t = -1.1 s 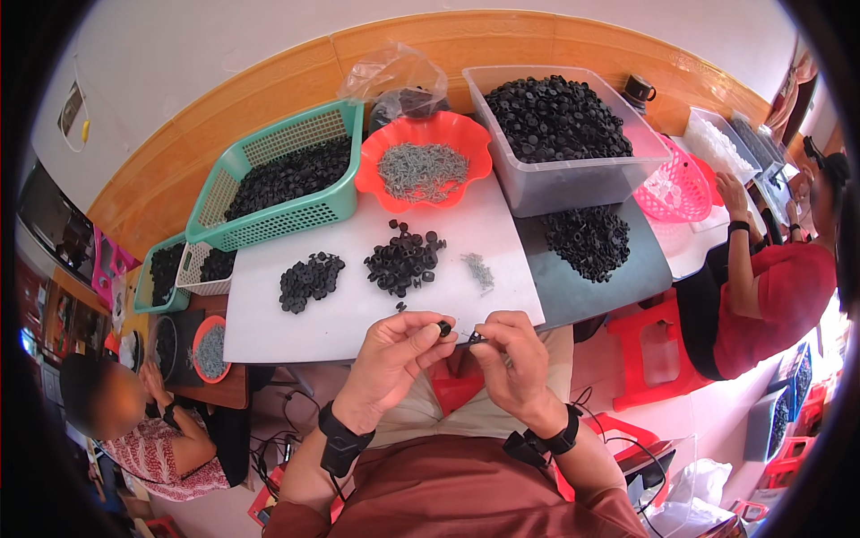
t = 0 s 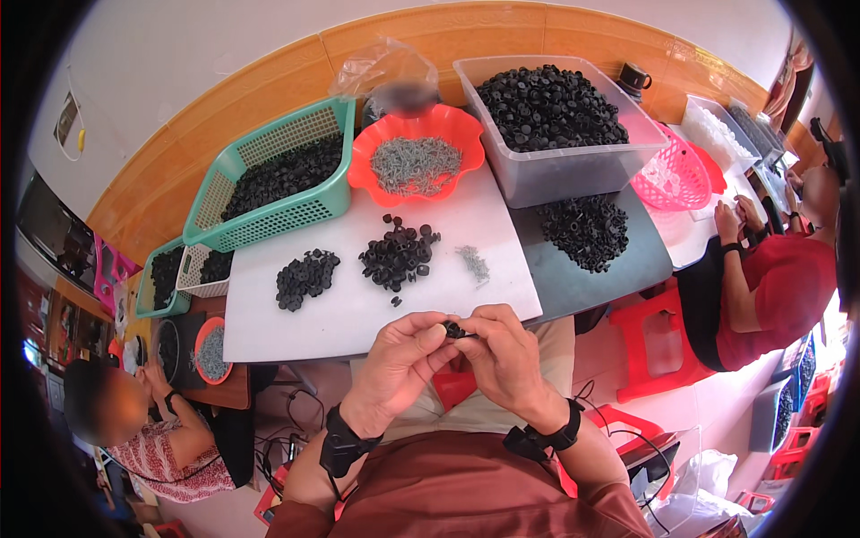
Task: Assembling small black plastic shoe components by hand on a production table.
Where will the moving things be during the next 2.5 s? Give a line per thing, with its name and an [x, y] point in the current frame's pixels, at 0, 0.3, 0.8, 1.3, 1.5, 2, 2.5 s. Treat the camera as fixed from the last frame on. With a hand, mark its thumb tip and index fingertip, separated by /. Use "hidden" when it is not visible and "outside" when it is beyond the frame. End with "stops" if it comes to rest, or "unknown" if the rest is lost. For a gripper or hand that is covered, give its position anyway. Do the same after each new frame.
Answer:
left hand: [433, 332]/[441, 317] [434, 332]/[443, 319] [434, 334]/[444, 320] [442, 339]/[449, 324] [443, 340]/[450, 327] [449, 341]/[455, 330] [451, 341]/[458, 330]
right hand: [457, 341]/[459, 317] [458, 342]/[460, 319] [460, 342]/[462, 320] [462, 345]/[467, 324] [462, 348]/[468, 329] [465, 350]/[472, 331] [470, 347]/[475, 329]

